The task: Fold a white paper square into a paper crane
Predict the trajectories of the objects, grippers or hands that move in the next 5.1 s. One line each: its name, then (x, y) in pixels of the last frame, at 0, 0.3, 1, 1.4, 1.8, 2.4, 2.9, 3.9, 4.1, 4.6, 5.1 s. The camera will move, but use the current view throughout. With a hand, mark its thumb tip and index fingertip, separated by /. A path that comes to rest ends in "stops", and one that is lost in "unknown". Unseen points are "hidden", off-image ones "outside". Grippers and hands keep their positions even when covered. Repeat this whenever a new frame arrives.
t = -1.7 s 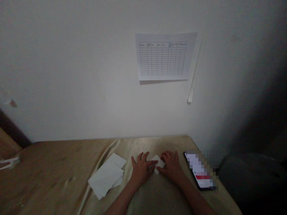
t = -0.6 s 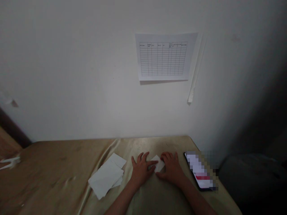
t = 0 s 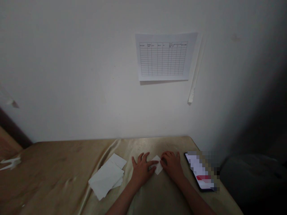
left hand: (155, 168)/(156, 161) (155, 168)/(156, 160) (155, 168)/(156, 160) (154, 168)/(156, 161) (155, 168)/(157, 162) (155, 170)/(157, 163) (153, 173)/(156, 162) (152, 167)/(152, 165) (153, 166)/(151, 166) (152, 165)/(152, 161) (152, 167)/(153, 166)
right hand: (162, 160)/(161, 160) (161, 164)/(161, 161) (159, 173)/(161, 161) (161, 164)/(161, 161) (163, 159)/(162, 160) (163, 157)/(162, 158) (159, 167)/(156, 162) (156, 172)/(157, 168) (157, 169)/(158, 169) (159, 167)/(156, 164) (158, 166)/(156, 167)

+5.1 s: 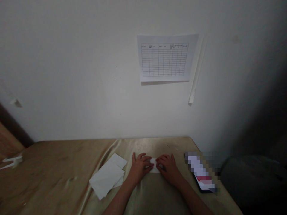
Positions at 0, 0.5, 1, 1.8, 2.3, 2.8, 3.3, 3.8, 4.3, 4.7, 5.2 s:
left hand: (153, 168)/(154, 167) (152, 168)/(154, 166) (153, 168)/(154, 167) (153, 167)/(154, 166) (152, 167)/(153, 164) (150, 165)/(152, 163) (149, 165)/(152, 160) (152, 165)/(152, 163) (151, 167)/(153, 164) (150, 165)/(152, 163) (152, 168)/(152, 165)
right hand: (158, 167)/(156, 167) (158, 168)/(156, 167) (158, 168)/(157, 168) (158, 167)/(157, 166) (159, 168)/(157, 166) (165, 172)/(159, 168) (167, 171)/(159, 167) (167, 169)/(157, 164) (164, 169)/(156, 161) (161, 165)/(157, 164) (160, 163)/(158, 162)

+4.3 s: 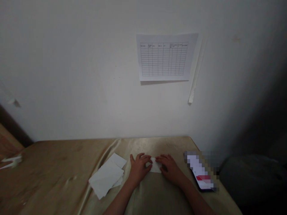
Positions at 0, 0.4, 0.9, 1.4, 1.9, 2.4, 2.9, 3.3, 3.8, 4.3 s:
left hand: (150, 166)/(152, 163) (150, 164)/(152, 163) (151, 167)/(152, 165) (157, 175)/(153, 163) (150, 165)/(152, 162) (150, 166)/(152, 164) (154, 173)/(153, 164) (156, 177)/(153, 164) (153, 168)/(151, 167) (152, 168)/(153, 160)
right hand: (164, 169)/(155, 161) (161, 165)/(156, 164) (159, 162)/(157, 162) (159, 161)/(157, 161) (160, 162)/(158, 161) (160, 162)/(158, 161) (160, 171)/(158, 162) (159, 176)/(158, 162) (159, 173)/(158, 162) (159, 174)/(157, 162)

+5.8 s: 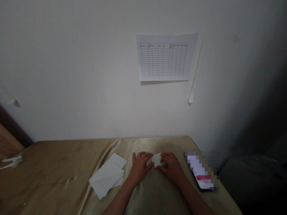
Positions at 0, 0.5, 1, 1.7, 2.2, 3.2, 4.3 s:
left hand: (152, 164)/(154, 156) (155, 168)/(156, 160) (152, 167)/(157, 160) (153, 166)/(156, 161) (154, 172)/(156, 164) (154, 174)/(156, 158) (154, 177)/(157, 166)

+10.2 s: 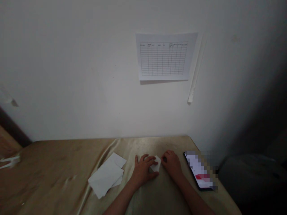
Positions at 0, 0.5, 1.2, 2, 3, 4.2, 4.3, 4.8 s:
right hand: (163, 158)/(163, 159) (162, 160)/(162, 159) (161, 166)/(162, 160) (159, 176)/(161, 160) (160, 170)/(161, 160) (162, 166)/(161, 160) (162, 165)/(161, 160) (163, 159)/(161, 158)

